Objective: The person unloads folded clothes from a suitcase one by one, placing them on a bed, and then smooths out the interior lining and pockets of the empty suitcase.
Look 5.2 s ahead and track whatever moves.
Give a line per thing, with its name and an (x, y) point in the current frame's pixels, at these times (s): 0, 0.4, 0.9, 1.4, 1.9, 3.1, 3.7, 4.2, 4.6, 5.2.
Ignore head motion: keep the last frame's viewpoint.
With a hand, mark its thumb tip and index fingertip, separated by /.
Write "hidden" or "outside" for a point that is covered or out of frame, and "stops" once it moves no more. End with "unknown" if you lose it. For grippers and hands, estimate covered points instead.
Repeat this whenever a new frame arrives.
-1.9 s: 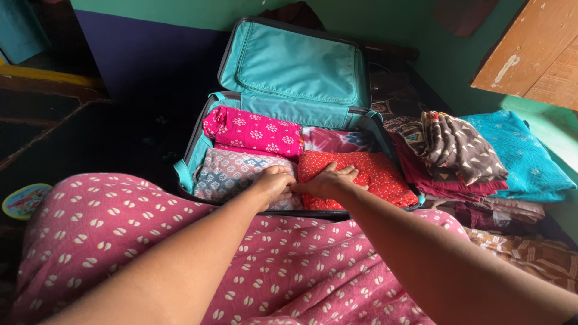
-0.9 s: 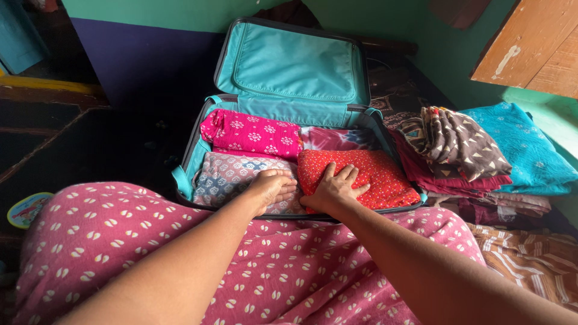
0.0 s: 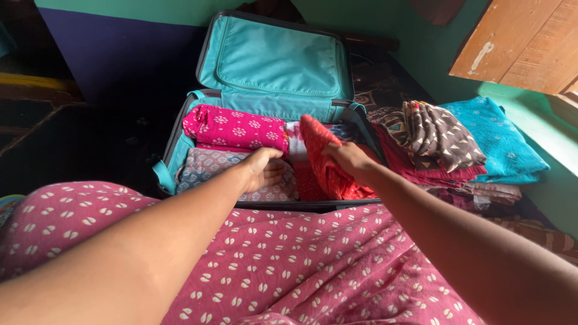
red speckled cloth: (332, 164) (313, 98) (322, 60) (290, 150) (317, 166) (321, 165) (319, 163) (323, 117) (266, 135) (301, 130)
left hand: (280, 152)/(284, 161) (261, 101)/(295, 112) (242, 117)/(282, 126) (226, 113)/(236, 121) (323, 118)/(322, 110) (310, 173)/(298, 146) (258, 140)/(254, 139) (249, 128)/(262, 133) (231, 105)/(272, 110) (284, 123)/(298, 127)
right hand: (324, 152)/(321, 158) (360, 81)/(334, 73) (416, 17)/outside (383, 114)/(360, 121) (349, 150)/(337, 159) (352, 166)/(356, 175) (349, 165)/(339, 168) (350, 111)/(349, 101) (288, 172)/(261, 151) (341, 135)/(319, 144)

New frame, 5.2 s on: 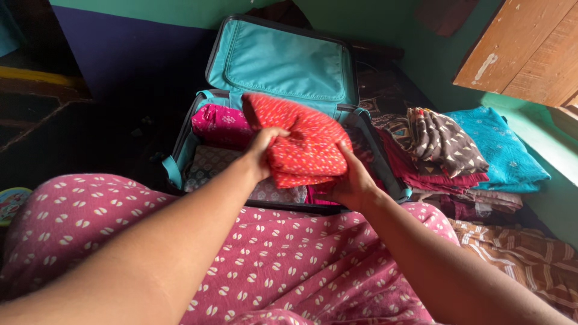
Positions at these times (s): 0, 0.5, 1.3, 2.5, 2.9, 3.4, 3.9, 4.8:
red speckled cloth: (303, 140) (302, 166) (442, 102) (491, 226) stops
pale pink and blue patterned cloth: (219, 168) (219, 168) (219, 168) (219, 168) (219, 168) (255, 174) (259, 169) (278, 109)
left hand: (286, 132)/(299, 136) (285, 174)/(290, 176) (295, 188)/(296, 192) (289, 187)/(293, 193) (285, 185)/(287, 185) (254, 180)/(245, 165) (254, 188)/(249, 164) (279, 94)/(272, 96)
right hand: (341, 145)/(320, 154) (343, 155)/(331, 157) (498, 108)/(482, 98) (339, 161)/(339, 147) (300, 200)/(300, 182) (304, 201)/(303, 189) (304, 202)/(304, 190) (339, 154)/(330, 168)

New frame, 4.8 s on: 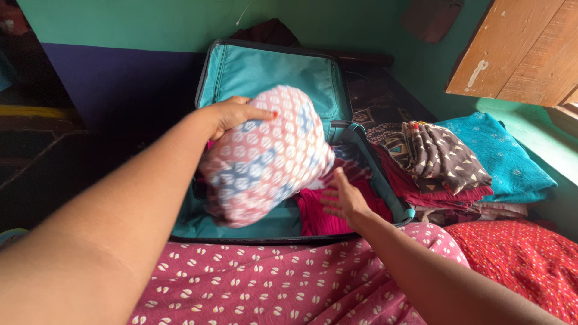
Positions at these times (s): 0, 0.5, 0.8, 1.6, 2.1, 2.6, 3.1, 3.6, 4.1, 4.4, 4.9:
pale pink and blue patterned cloth: (266, 155) (320, 169) (341, 191) (328, 199) (320, 195) (292, 178) (278, 188) (276, 188) (262, 165) (298, 157) (473, 73)
left hand: (274, 116)/(268, 116) (307, 124)/(330, 139) (339, 144)/(323, 155) (310, 162)/(316, 183) (290, 158)/(305, 172) (266, 146)/(263, 146) (250, 172)/(252, 188) (268, 179)/(275, 190) (256, 166)/(246, 164) (281, 180)/(276, 174) (290, 227)/(284, 230)
right hand: (342, 169)/(333, 182) (361, 165)/(312, 161) (372, 179)/(324, 172) (367, 175)/(321, 171) (366, 172)/(320, 171) (361, 157)/(303, 162) (313, 172)/(297, 176) (312, 175)/(301, 180) (303, 170)/(282, 179) (327, 161)/(316, 156) (508, 91)/(483, 63)

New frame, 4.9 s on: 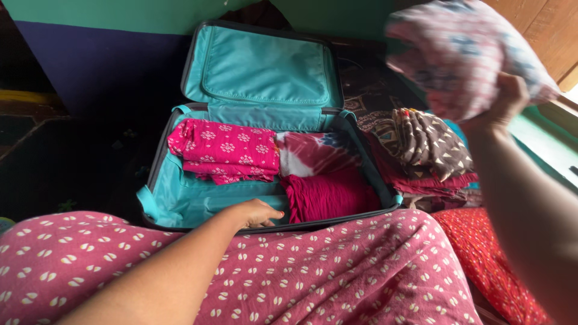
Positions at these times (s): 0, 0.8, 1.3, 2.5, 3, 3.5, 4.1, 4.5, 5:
pale pink and blue patterned cloth: (465, 56) (485, 130) stops
plain magenta cloth: (330, 196) (330, 196) (330, 196) (334, 186) (336, 185) (332, 186) (294, 178) (285, 179) (272, 191)
left hand: (282, 214)/(276, 218) (279, 218)/(272, 220) (282, 213)/(278, 215) (281, 217)/(277, 218) (280, 217)/(277, 217) (281, 217)/(278, 217) (268, 183)/(271, 190) (271, 172)/(278, 187) (273, 189)/(242, 183)
right hand: (500, 76)/(476, 48) (489, 107)/(509, 99) (285, 208)/(309, 172) (304, 208)/(319, 174) (313, 195)/(319, 177) (312, 198)/(319, 178) (307, 179)/(298, 173) (310, 169)/(297, 167) (295, 189)/(291, 192)

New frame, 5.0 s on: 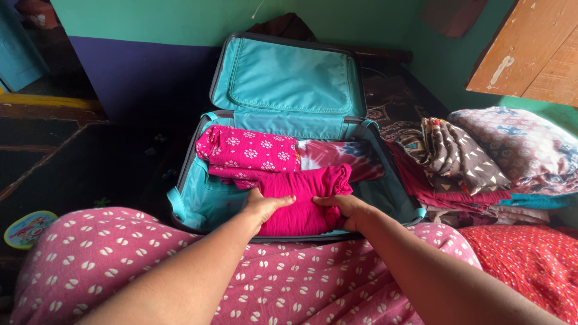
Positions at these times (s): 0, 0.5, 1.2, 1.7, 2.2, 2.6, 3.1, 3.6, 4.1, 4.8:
plain magenta cloth: (300, 199) (306, 184) (304, 160) (282, 183) (287, 183) (307, 188) (315, 187) (430, 167) (548, 275) (540, 252)
left hand: (294, 198)/(263, 191) (269, 166)/(281, 173) (257, 158)/(271, 171) (265, 169)/(262, 168) (285, 163)/(268, 161) (322, 157)/(322, 144) (313, 161)/(291, 163) (290, 193)/(270, 173) (287, 224)/(273, 199) (286, 226)/(274, 200)
right hand: (315, 199)/(311, 202) (326, 183)/(319, 182) (319, 166)/(313, 163) (308, 176)/(300, 179) (287, 181)/(290, 175) (314, 178)/(308, 175) (329, 165)/(319, 176) (450, 164)/(433, 165) (567, 262)/(546, 268) (561, 214)/(543, 215)

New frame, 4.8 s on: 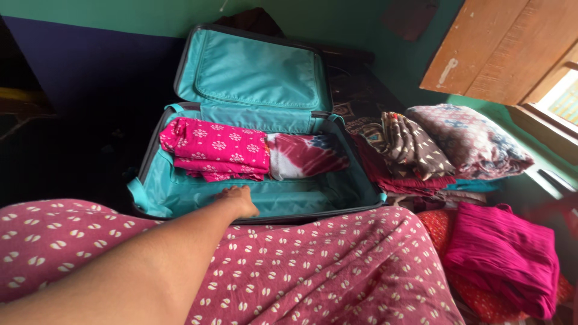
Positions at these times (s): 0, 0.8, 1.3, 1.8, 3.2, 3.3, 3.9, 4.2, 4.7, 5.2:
pink and white tie-dye cloth: (306, 155) (306, 155) (306, 155) (306, 155) (296, 131) (285, 132) (208, 168) (227, 163) (242, 161) (377, 140)
left hand: (256, 215)/(243, 190) (257, 213)/(244, 190) (257, 212)/(245, 189) (258, 211)/(247, 193) (237, 158)/(230, 158) (218, 152)/(221, 156) (186, 148)/(222, 149) (220, 143)/(247, 143) (259, 138)/(278, 150) (254, 218)/(239, 188)
right hand: (494, 185)/(481, 187) (294, 204)/(296, 187) (294, 205)/(297, 187) (294, 203)/(298, 189) (318, 141)/(316, 139) (296, 144)/(297, 144) (228, 164)/(237, 163) (255, 153)/(264, 150) (278, 151)/(278, 147) (407, 117)/(394, 125)

